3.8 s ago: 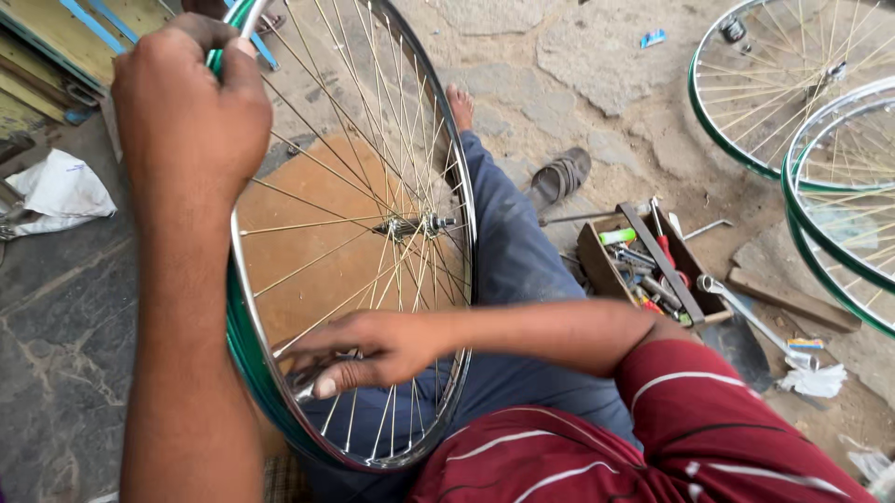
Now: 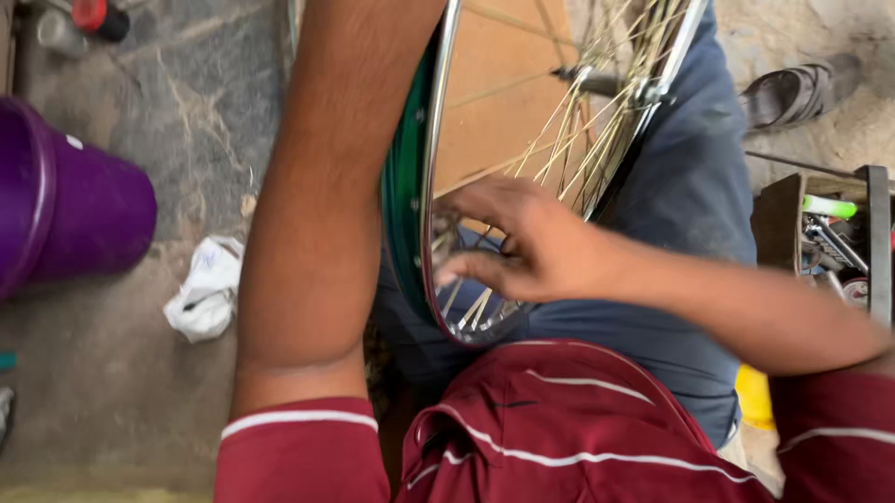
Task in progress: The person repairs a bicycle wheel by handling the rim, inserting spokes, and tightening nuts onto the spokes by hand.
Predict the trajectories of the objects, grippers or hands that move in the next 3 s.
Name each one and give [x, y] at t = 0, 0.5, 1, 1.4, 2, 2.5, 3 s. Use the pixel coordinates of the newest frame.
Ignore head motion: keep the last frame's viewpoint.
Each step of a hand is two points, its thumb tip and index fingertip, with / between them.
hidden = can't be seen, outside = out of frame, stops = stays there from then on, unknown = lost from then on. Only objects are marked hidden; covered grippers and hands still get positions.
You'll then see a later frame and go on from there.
green-rimmed bicycle wheel: hidden hidden [515, 87] [502, 129] [505, 135] [507, 149] [497, 139]
small round metal spoke wrench: [443, 245] [400, 267] [377, 268] [415, 236] hidden hidden hidden
right hand: [442, 296]/[425, 245] [404, 271]/[383, 221] [370, 295]/[371, 253] [408, 300]/[375, 278] [439, 275]/[426, 272] [397, 286]/[374, 247] [416, 273]/[400, 254]

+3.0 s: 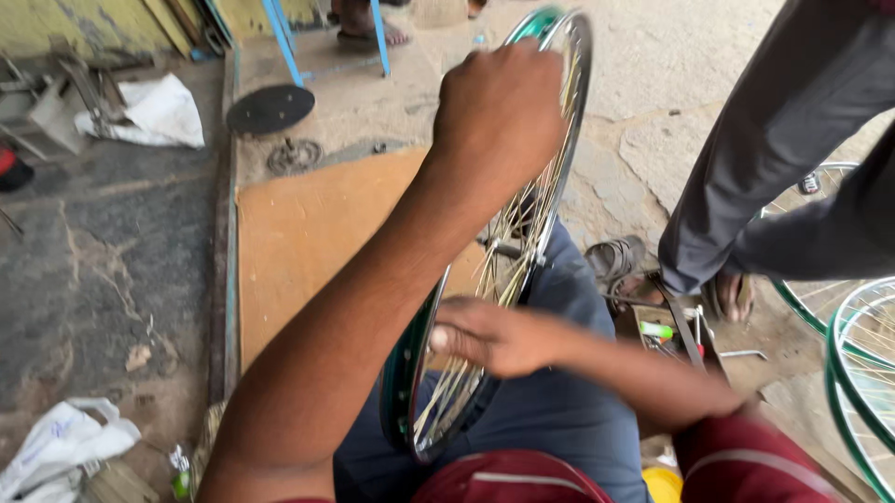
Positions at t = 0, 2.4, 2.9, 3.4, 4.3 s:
small round metal spoke wrench: hidden [397, 318] [420, 287] [403, 369] [432, 362]
right hand: [438, 337]/[419, 328] [390, 347]/[393, 310] [444, 299]/[426, 289] [420, 367]/[404, 355] [441, 380]/[425, 356]

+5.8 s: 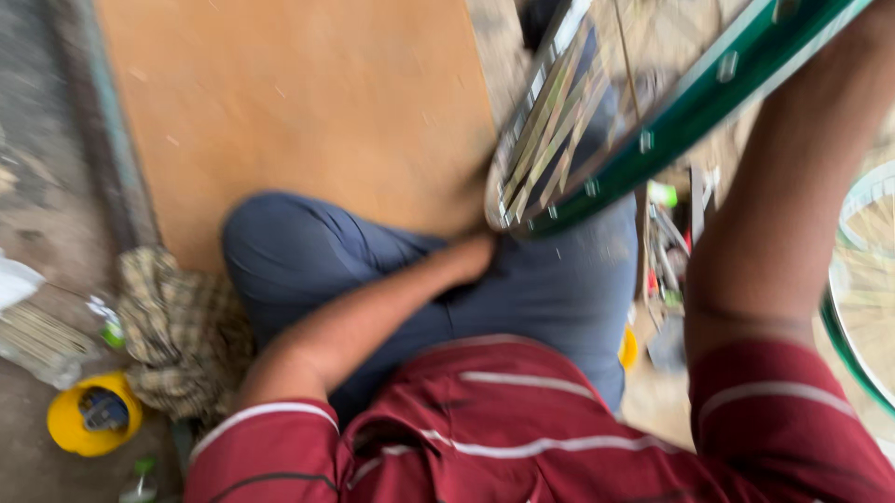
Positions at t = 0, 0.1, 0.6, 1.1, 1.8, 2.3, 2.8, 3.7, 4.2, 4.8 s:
green-rimmed bicycle wheel: [629, 84] [618, 53] outside outside [738, 98] [745, 130] [731, 92] [768, 99] [809, 113] [787, 96]
small round metal spoke wrench: hidden hidden hidden hidden [489, 269] [500, 300] [512, 199] [511, 177] [542, 185] [545, 192]
left hand: [494, 241]/[499, 236] [490, 202]/[503, 189] [559, 188]/[570, 179] [510, 246]/[519, 238] [456, 301]/[470, 273] [459, 335]/[432, 288] [403, 343]/[385, 235] [454, 273]/[468, 195] [489, 270]/[505, 188] [557, 300]/[564, 208]
right hand: outside/[841, 2] outside outside outside [481, 181]/[494, 164] [485, 342]/[478, 256] [489, 250]/[509, 154] [505, 191]/[508, 148] [507, 202]/[523, 150] [537, 200]/[582, 175]

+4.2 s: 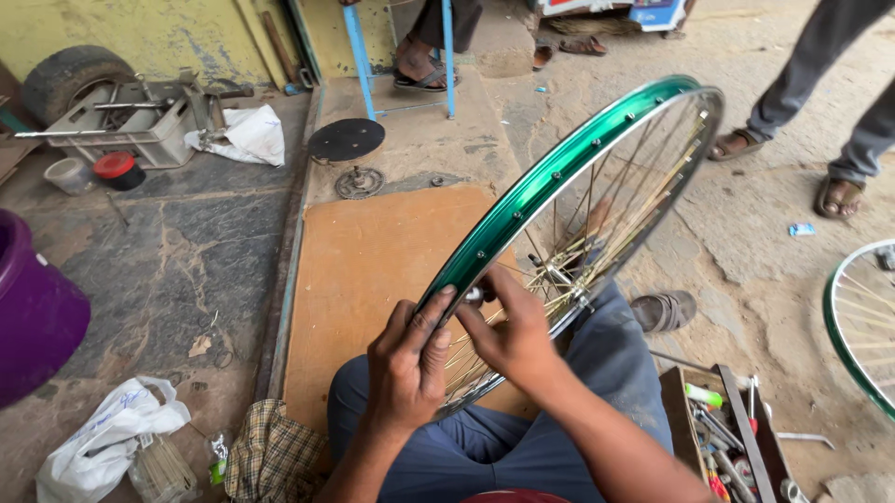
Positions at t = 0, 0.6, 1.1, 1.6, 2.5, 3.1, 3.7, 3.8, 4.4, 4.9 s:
green-rimmed bicycle wheel: [571, 251] [562, 247] [540, 263] [546, 266] [538, 279] [562, 269] [543, 263] [535, 270] [529, 266] [534, 261]
small round metal spoke wrench: [475, 295] [485, 305] [473, 320] [465, 323] [506, 311] [497, 295] [458, 277] [462, 280] [460, 278] [483, 289]
left hand: [445, 326]/[449, 287] [471, 330]/[467, 287] [615, 110]/[662, 68] [617, 121]/[664, 100] [356, 122]/[361, 125] [390, 70]/[395, 59] [586, 104]/[560, 100] [593, 92]/[566, 92] [582, 87]/[580, 63] [383, 13]/[392, 20]
right hand: [459, 304]/[463, 279] [482, 309]/[502, 295] [456, 320]/[458, 295] [465, 309]/[479, 307] [479, 331]/[471, 313] [504, 306]/[484, 298] [455, 277]/[477, 270] [475, 267]/[473, 250] [444, 306]/[432, 282] [462, 316]/[436, 297]

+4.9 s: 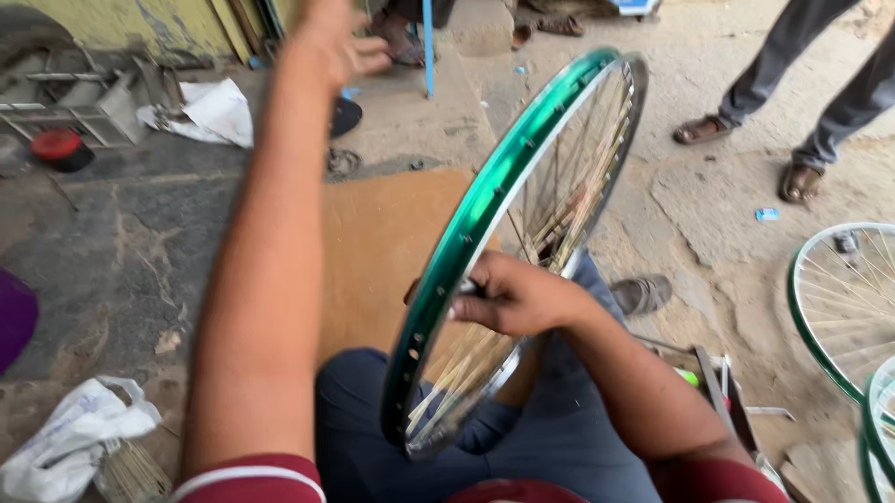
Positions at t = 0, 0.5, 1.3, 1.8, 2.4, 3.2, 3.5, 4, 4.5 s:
green-rimmed bicycle wheel: [520, 258] [520, 270] [525, 263] [526, 268] [518, 265] [515, 278] [515, 269] [531, 255] [538, 252]
small round metal spoke wrench: [468, 288] [447, 304] [429, 297] [438, 302] [426, 313] [446, 325] [445, 324] [453, 308] [454, 303]
left hand: outside/[371, 2] [590, 98]/[615, 55] [562, 107]/[596, 50] [564, 116]/[594, 58] [563, 108]/[593, 51] [564, 37]/outside [501, 7]/outside [662, 77]/outside [703, 43]/[689, 9]
right hand: [447, 316]/[420, 297] [449, 294]/[443, 276] [422, 299]/[418, 285] [434, 337]/[443, 327] [422, 321]/[424, 298] [456, 337]/[433, 334] [455, 334]/[437, 332] [464, 325]/[440, 320] [465, 321]/[438, 314]

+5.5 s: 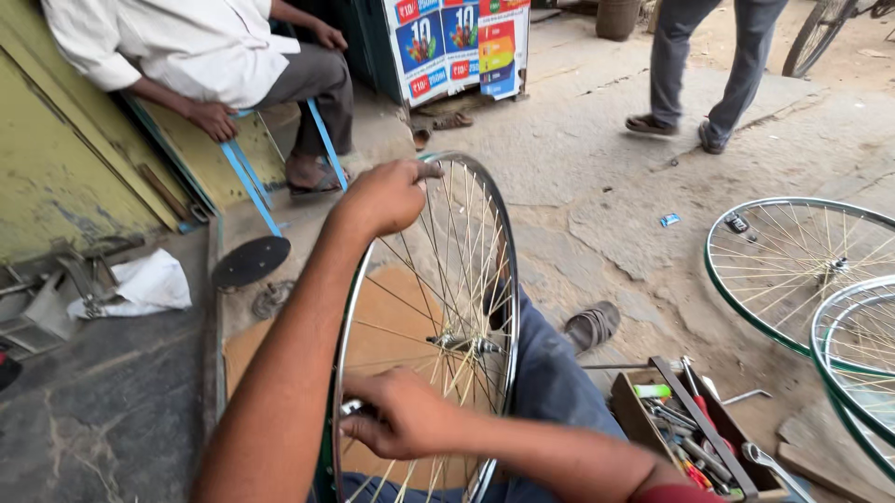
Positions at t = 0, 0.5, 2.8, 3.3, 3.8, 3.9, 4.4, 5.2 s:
green-rimmed bicycle wheel: [436, 342] [436, 333] hidden hidden [434, 329] [433, 329] [440, 325] [441, 332]
small round metal spoke wrench: [352, 408] [366, 418] [378, 419] [355, 459] [359, 464] [360, 470] [367, 453] [345, 410]
right hand: [344, 418]/[347, 395] [368, 418]/[355, 401] [382, 425]/[367, 418] [362, 458]/[349, 449] [358, 484]/[339, 458] [359, 481]/[341, 460] [381, 469]/[359, 443] [333, 432]/[320, 403]

